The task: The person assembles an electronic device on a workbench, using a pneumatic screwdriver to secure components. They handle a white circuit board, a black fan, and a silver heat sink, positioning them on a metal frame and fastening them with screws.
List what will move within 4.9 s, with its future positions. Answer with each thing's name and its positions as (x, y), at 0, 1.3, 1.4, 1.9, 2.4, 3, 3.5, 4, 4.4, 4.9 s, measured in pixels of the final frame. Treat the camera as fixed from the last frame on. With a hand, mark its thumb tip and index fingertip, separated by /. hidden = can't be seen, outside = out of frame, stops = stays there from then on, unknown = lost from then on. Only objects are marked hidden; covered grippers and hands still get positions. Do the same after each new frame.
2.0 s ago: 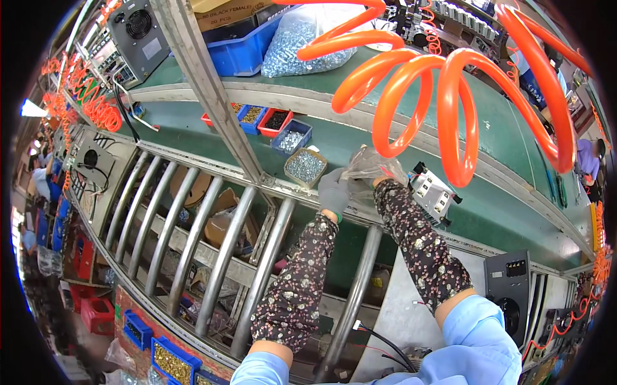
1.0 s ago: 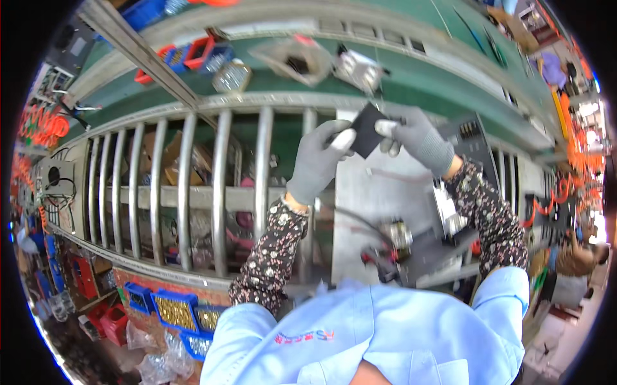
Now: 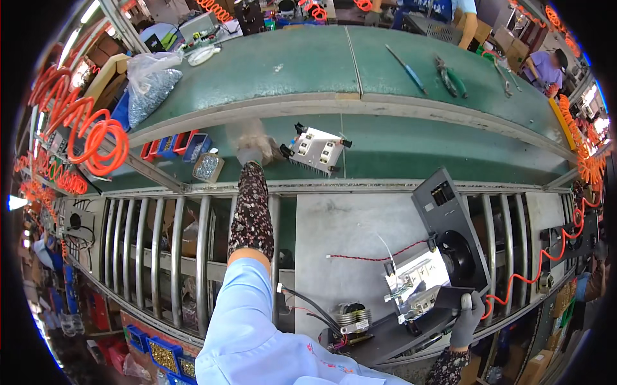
clear plastic bag: (255, 141) (405, 152) (407, 163) (412, 188) stops
black rectangular pad: (453, 297) (438, 307) (437, 303) (436, 304) (380, 346) (382, 348) (380, 352) (374, 349) hidden hidden
left hand: (256, 149)/(242, 146) (396, 183)/(391, 175) (400, 204)/(394, 190) (372, 265)/(362, 253) (363, 298)/(354, 297) (371, 302)/(347, 301) (359, 305)/(349, 298) (361, 312)/(351, 304) (364, 308)/(346, 307) (349, 310)/(345, 307)
right hand: (466, 293)/(459, 298) (454, 305)/(447, 301) (454, 304)/(448, 299) (449, 305)/(443, 292) (396, 340)/(390, 333) (397, 350)/(391, 343) (395, 351)/(390, 347) (383, 352)/(380, 347) (370, 349)/(369, 345) (359, 339)/(361, 339)

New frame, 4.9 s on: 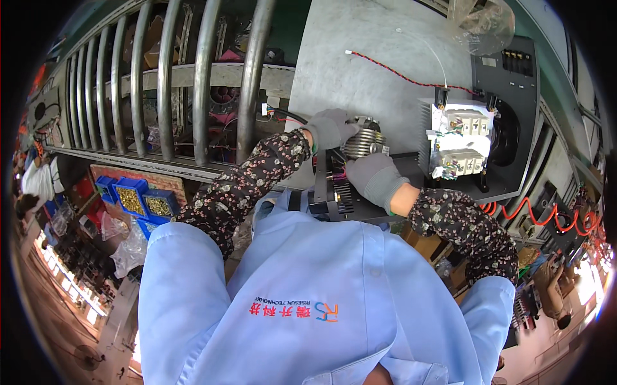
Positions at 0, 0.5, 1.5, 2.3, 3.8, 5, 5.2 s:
silver coil inductor: (364, 142) (362, 141) (365, 144) (375, 143) (372, 165) (371, 161) (367, 149)
left hand: (353, 131)/(347, 126) (340, 159)/(349, 114) (338, 162)/(332, 165) (380, 109)/(371, 118) (372, 157)/(369, 129) (371, 152)/(368, 124) (357, 147)/(358, 120)
right hand: (358, 174)/(359, 173) (371, 178)/(369, 172) (375, 181)/(373, 171) (390, 177)/(389, 164) (390, 196)/(388, 187) (386, 191)/(385, 179) (377, 194)/(377, 183)

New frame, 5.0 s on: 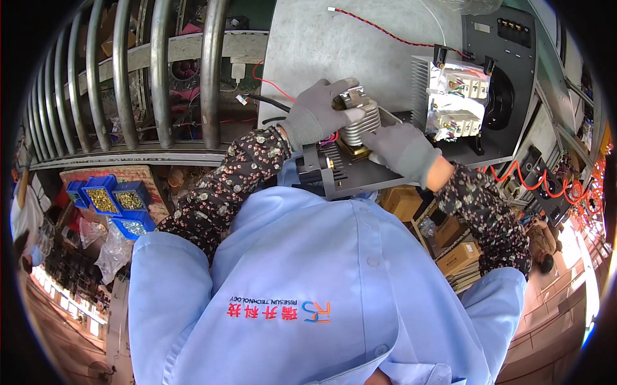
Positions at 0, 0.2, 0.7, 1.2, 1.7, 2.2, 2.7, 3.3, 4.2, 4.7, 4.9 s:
black rectangular pad: hidden hidden (396, 139) (432, 111) (461, 101) (452, 94) (445, 108) (457, 84) (378, 22) stops
silver coil inductor: (360, 123) (354, 110) (355, 110) (350, 108) (335, 89) (337, 92) (332, 93) (345, 51) (340, 56) (340, 48) (337, 46)
pneumatic screwdriver: hidden hidden hidden hidden (399, 166) (399, 166) (399, 166) (403, 166) (410, 165) (386, 144) (384, 163)
left hand: (359, 114)/(352, 83) (341, 108)/(341, 79) (360, 93)/(343, 82) (368, 94)/(342, 74) (321, 73)/(328, 60) (355, 76)/(342, 84) (312, 96)/(331, 73) (316, 45)/(350, 26) (311, 57)/(357, 39) (328, 63)/(335, 16) (326, 61)/(330, 15)
right hand: (376, 155)/(375, 142) (366, 158)/(365, 147) (409, 144)/(404, 134) (458, 140)/(459, 129) (474, 134)/(480, 133) (470, 129)/(475, 126) (467, 142)/(470, 135) (489, 116)/(493, 107) (424, 164)/(428, 154) (397, 151)/(400, 139) (388, 179)/(397, 168)

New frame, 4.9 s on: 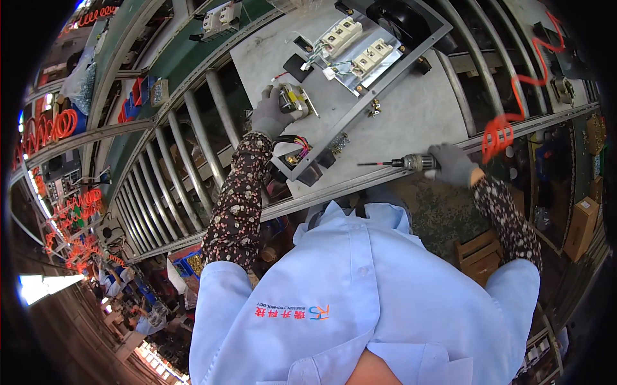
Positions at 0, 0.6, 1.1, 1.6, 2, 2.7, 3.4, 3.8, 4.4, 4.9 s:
silver coil inductor: (292, 100) (290, 107) (303, 112) (302, 115) (290, 104) (286, 106) (286, 106) (286, 106) (297, 106) (321, 126)
pneumatic screwdriver: (417, 163) (381, 189) (384, 193) (402, 178) (393, 185) (393, 186) (397, 200) (395, 196) (402, 198) (414, 218)
left hand: (299, 114)/(279, 86) (283, 88)/(276, 83) (295, 88)/(297, 102) (298, 99)/(286, 91) (295, 106)/(269, 86) (333, 165)/(343, 172) (344, 149)/(355, 152) (355, 177)/(359, 172) (306, 119)/(291, 89) (316, 104)/(324, 107)
right hand: (430, 174)/(432, 159) (378, 213)/(384, 200) (377, 217)/(388, 206) (389, 197)/(405, 194) (388, 207)/(404, 198) (389, 213)/(406, 200) (393, 229)/(403, 221) (389, 227)/(396, 209) (391, 227)/(404, 206) (397, 243)/(410, 219)

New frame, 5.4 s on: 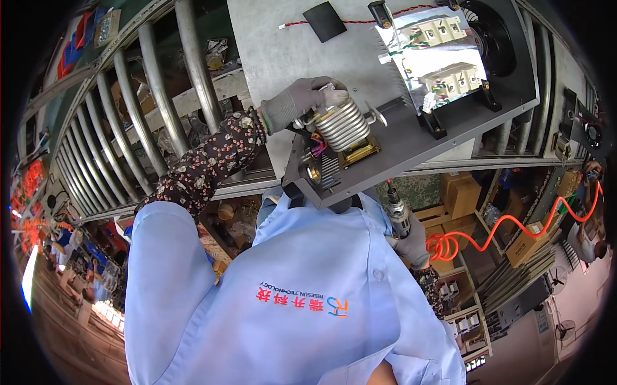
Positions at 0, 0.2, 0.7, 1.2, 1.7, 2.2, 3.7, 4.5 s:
pneumatic screwdriver: (398, 214) (402, 212) (398, 201) (397, 204) (398, 184) (395, 177) (393, 208) (393, 208)
left hand: (343, 94)/(342, 94) (347, 97)/(348, 95) (343, 74)/(343, 91) (333, 63)/(333, 62) (360, 209)/(369, 194) (346, 142)/(344, 134) (371, 127)/(364, 119) (392, 151)/(381, 142)
right hand: (381, 238)/(394, 213) (383, 233)/(400, 214) (383, 224)/(399, 206) (382, 223)/(396, 203) (383, 206)/(399, 186) (381, 200)/(397, 178) (379, 232)/(395, 210) (378, 234)/(394, 209)

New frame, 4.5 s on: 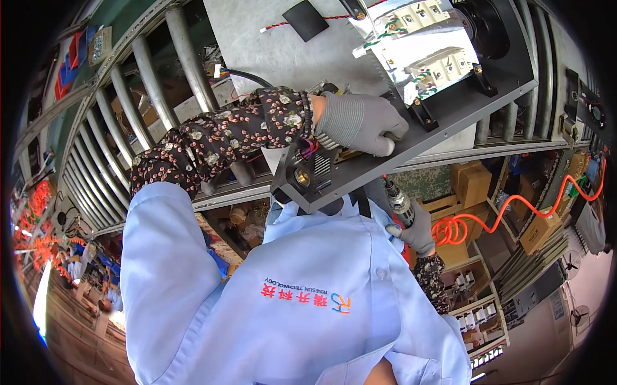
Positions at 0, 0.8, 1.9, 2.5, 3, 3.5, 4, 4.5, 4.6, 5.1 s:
left hand: (389, 146)/(378, 138) (368, 149)/(372, 144) (357, 155)/(362, 146) stops

